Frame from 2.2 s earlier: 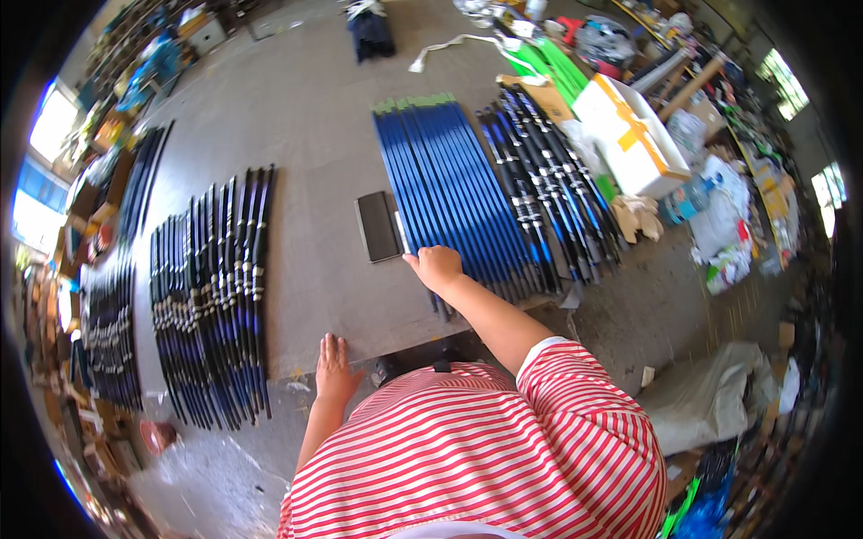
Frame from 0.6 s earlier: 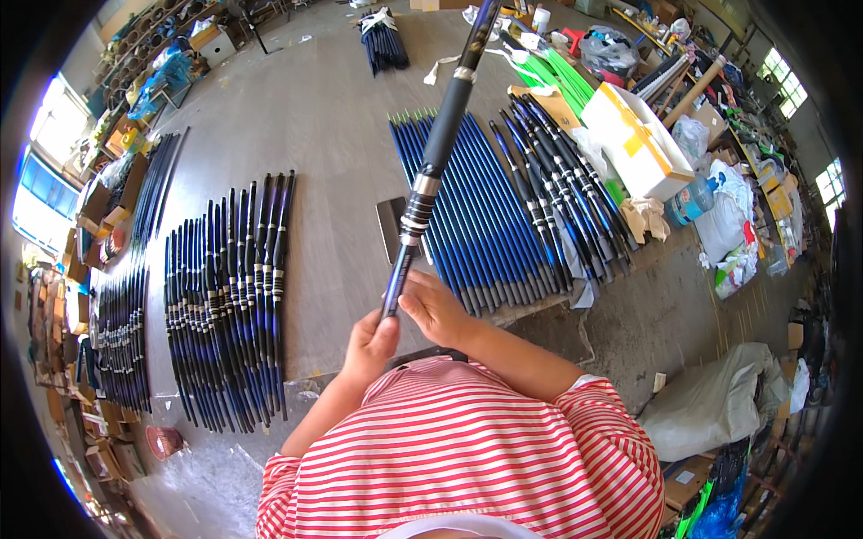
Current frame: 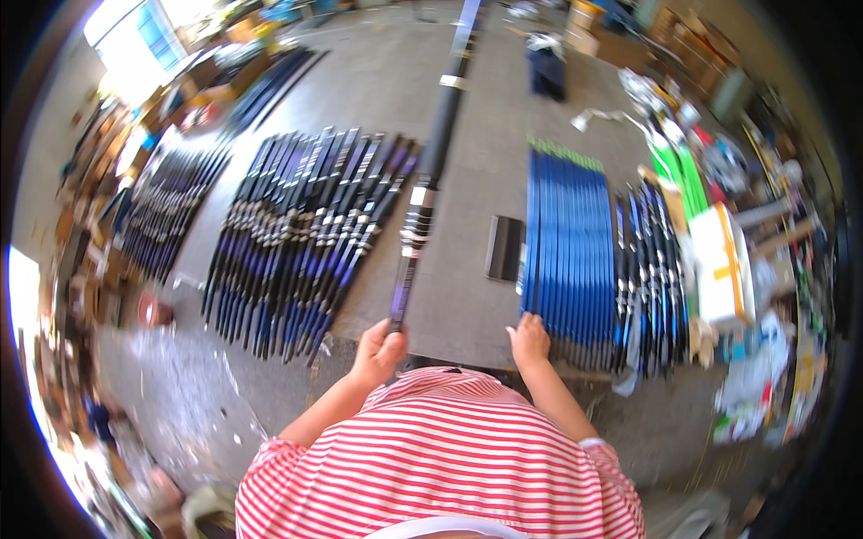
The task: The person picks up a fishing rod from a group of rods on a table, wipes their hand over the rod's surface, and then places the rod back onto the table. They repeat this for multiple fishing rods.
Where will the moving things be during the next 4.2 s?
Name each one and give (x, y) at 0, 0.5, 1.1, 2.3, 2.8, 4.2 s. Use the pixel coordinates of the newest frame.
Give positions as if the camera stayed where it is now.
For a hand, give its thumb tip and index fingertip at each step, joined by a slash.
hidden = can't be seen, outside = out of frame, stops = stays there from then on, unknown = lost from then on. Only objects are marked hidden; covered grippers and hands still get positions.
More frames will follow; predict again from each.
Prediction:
black fishing rod handle section with silver reel seat: (430, 168) (468, 170) (277, 79) (175, 127) (194, 113) (493, 309)
blue rod section with green tip: (526, 247) (534, 250) (635, 172) (425, 283) (424, 281) (351, 205)
left hand: (399, 336)/(403, 341) (401, 337)/(399, 346) (310, 247)/(328, 253) (247, 139)/(262, 146) (278, 150)/(277, 156) (317, 189)/(382, 208)
right hand: (508, 329)/(525, 322) (543, 317)/(532, 324) (598, 358)/(579, 374) (558, 403)/(570, 420) (558, 401)/(568, 420) (632, 387)/(619, 406)

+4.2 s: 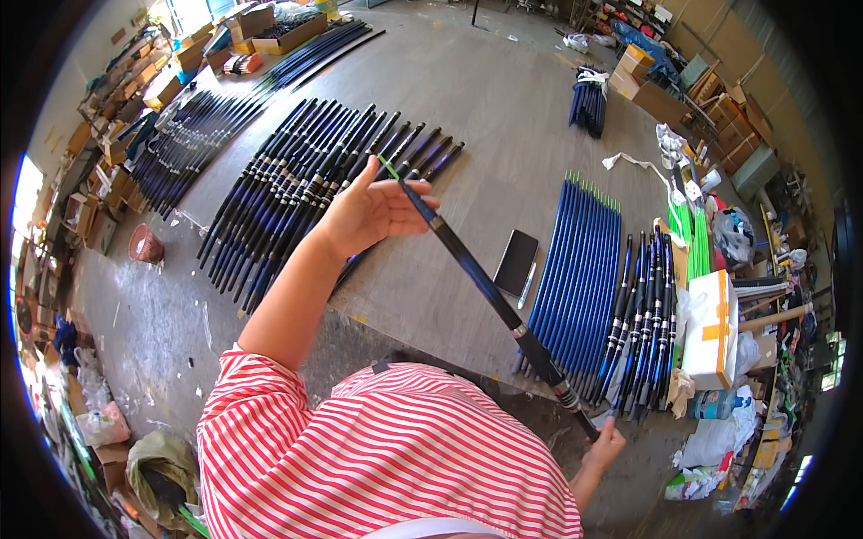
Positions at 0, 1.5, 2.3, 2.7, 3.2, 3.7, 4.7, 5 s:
black fishing rod handle section with silver reel seat: (506, 313) (723, 338) (698, 288) (678, 278) (630, 195) (645, 180) (587, 212) (518, 157)
blue rod section with green tip: (399, 179) hidden (521, 353) (533, 342) (500, 315) (512, 335) (468, 326) (417, 271)
left hand: (373, 155)/(430, 190) (488, 346)/(497, 370) (506, 353)/(500, 375) (384, 380)/(362, 390) (389, 408)/(380, 395) (383, 438)/(384, 446) (407, 375)/(407, 397) (378, 324)/(364, 338)
right hand: (612, 418)/(596, 434) (563, 375)/(600, 302) (544, 351)/(563, 331) (664, 293)/(664, 291) (614, 221)/(613, 231) (631, 212)/(623, 234) (544, 246)/(540, 263) (505, 302)/(492, 302)

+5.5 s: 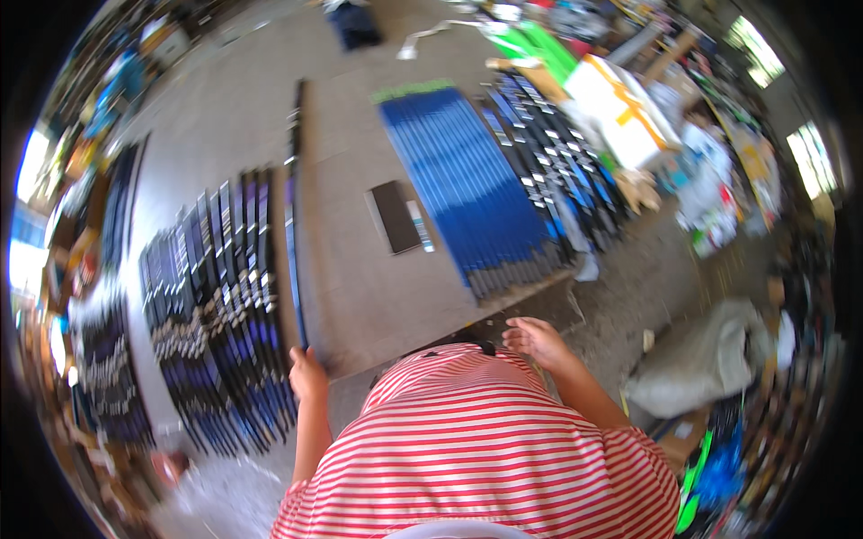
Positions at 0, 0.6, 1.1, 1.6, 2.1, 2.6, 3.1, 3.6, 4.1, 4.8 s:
blue rod section with green tip: (294, 269) (302, 277) (330, 295) (318, 299) stops
black fishing rod handle section with silver reel seat: (570, 143) (570, 143) (566, 147) (574, 110) (298, 206) (220, 301) (208, 352) (160, 318) (102, 271) (99, 250)
blue rod section with green tip: (422, 199) (422, 199) (422, 199) (422, 199) (422, 199) (422, 199) (419, 198) (447, 99) (437, 279) (432, 270)
left hand: (310, 351)/(301, 355) (312, 342)/(297, 341) (377, 358)/(368, 360) (434, 326)/(427, 323) (517, 307)/(505, 276) (417, 321)/(389, 301) (389, 337)/(355, 327) (325, 303)/(287, 293) (186, 249)/(180, 252) (230, 232)/(207, 233)
right hand: (521, 319)/(509, 323) (556, 309)/(549, 310) (621, 214)/(632, 203) (634, 215)/(622, 220) (524, 287)/(490, 281) (471, 293)/(479, 288) (460, 288)/(465, 294) (570, 261)/(560, 279) (583, 309)/(590, 322) (582, 306)/(591, 319)

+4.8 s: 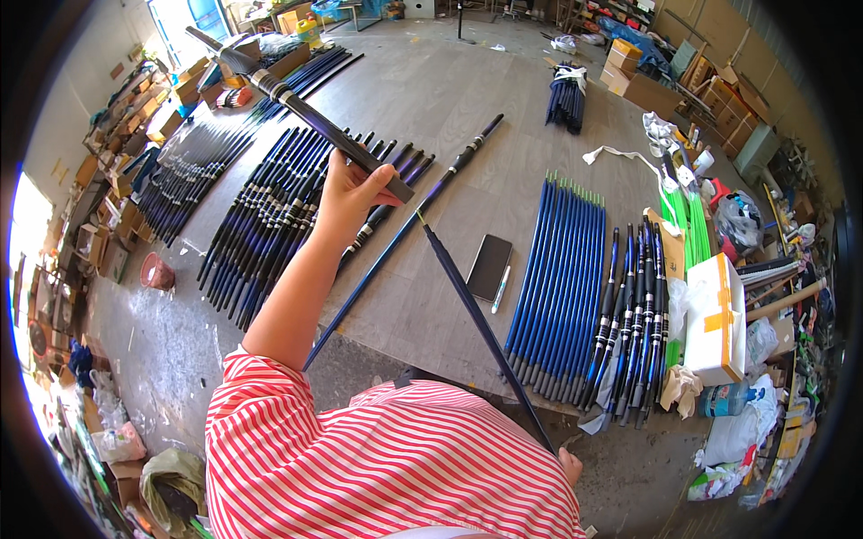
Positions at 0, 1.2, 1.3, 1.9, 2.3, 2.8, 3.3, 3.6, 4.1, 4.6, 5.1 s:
black fishing rod handle section with silver reel seat: (280, 92) (376, 90) (375, 91) (396, 87) (545, 214) (528, 310) (591, 375) (595, 393) (600, 422) (617, 421) (623, 416)
blue rod section with green tip: (483, 327) (485, 340) (485, 340) (507, 355) (486, 267) (443, 128) (457, 255) (470, 287) (465, 351) (448, 373) (463, 381)
left hand: (388, 165)/(371, 153) (443, 217)/(428, 187) (445, 217)/(429, 187) (474, 239)/(457, 201) (551, 388)/(566, 355) (501, 249)/(510, 236) (495, 284)/(507, 279) (499, 309)/(512, 298) (489, 341)/(487, 349) (479, 338)/(484, 386) (486, 361)/(492, 382)
right hand: (564, 448)/(561, 463) (550, 457)/(549, 475) (548, 458)/(548, 476) (569, 447)/(557, 463) (580, 396)/(554, 390) (582, 415)/(564, 427) (694, 471)/(687, 440) (653, 432)/(646, 421) (672, 441)/(662, 436) (685, 425)/(673, 427) (696, 414)/(683, 415)

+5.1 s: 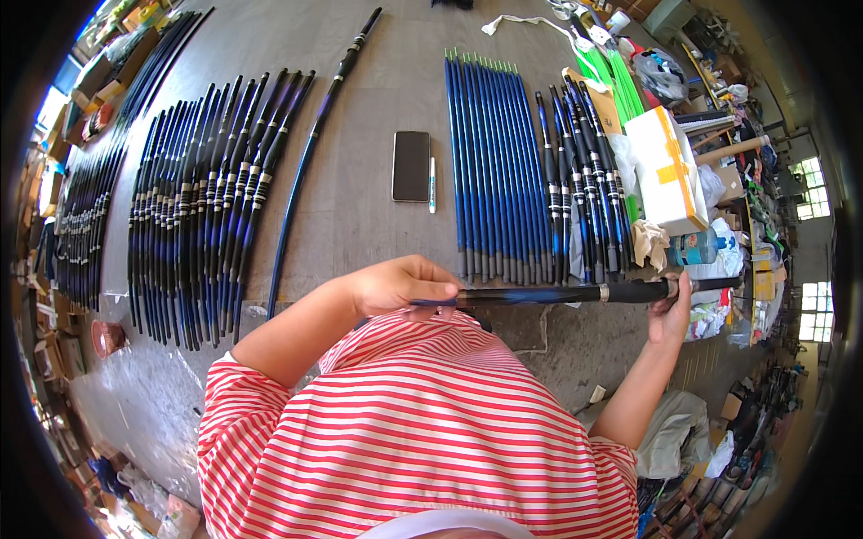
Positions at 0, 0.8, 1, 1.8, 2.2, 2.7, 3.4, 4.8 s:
black fishing rod handle section with silver reel seat: (618, 292) (692, 198) (728, 183) (534, 94) (509, 87) (468, 83) (372, 66) (377, 64)
blue rod section with green tip: (431, 302) (490, 297) (532, 265) (395, 272) (438, 276) (399, 270) (312, 207) (313, 226)
left hand: (452, 277)/(465, 296) (492, 266)/(520, 268) (455, 275)/(464, 300) (398, 290)/(376, 251) (404, 342)/(384, 356) (364, 334)/(364, 361) (305, 249)/(295, 256) (377, 297)/(368, 295)
right hand: (685, 275)/(672, 276) (500, 291)/(511, 260) (582, 253)/(599, 217) (486, 140)/(486, 141) (463, 142)/(473, 169) (432, 158)/(423, 177) (528, 302)/(513, 303) (552, 272)/(556, 269)

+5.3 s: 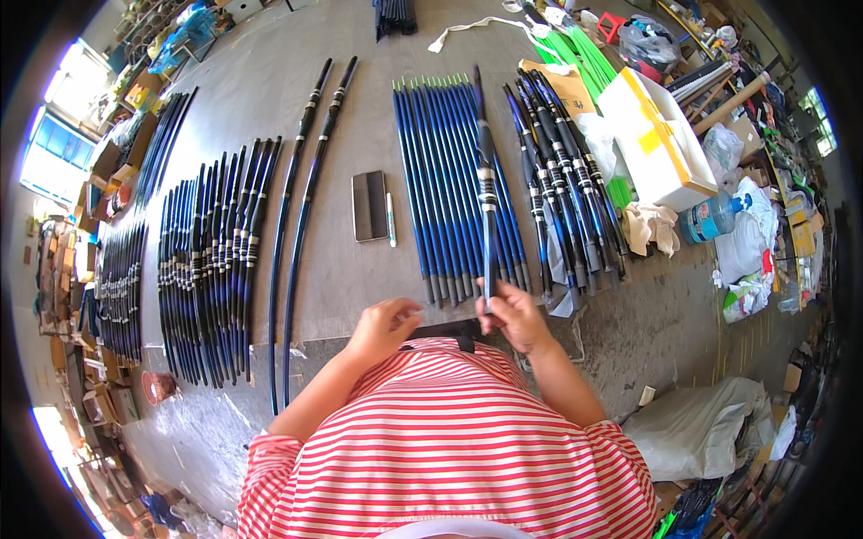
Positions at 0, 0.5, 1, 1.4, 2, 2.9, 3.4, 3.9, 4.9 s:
black fishing rod handle section with silver reel seat: (485, 168) (291, 207) (213, 231) (202, 241) (230, 230) (117, 227) (115, 221) (130, 194) (421, 235)
blue rod section with green tip: (409, 194) (409, 194) (409, 194) (404, 192) (439, 115) (385, 286) (380, 284) (385, 282) (256, 116)
left hand: (418, 319)/(417, 309) (371, 311)/(383, 307) (298, 308)/(308, 308) (287, 313)/(292, 313) (330, 342)/(313, 313) (180, 230)/(173, 223) (205, 247)/(187, 237) (227, 243)/(204, 223) (255, 205)/(291, 168)
right hand: (491, 299)/(477, 283) (370, 330)/(361, 295) (426, 289)/(435, 269) (427, 282)/(433, 277) (499, 283)/(486, 288) (551, 352)/(558, 367) (546, 346)/(553, 359) (543, 348)/(551, 363) (532, 323)/(521, 339)

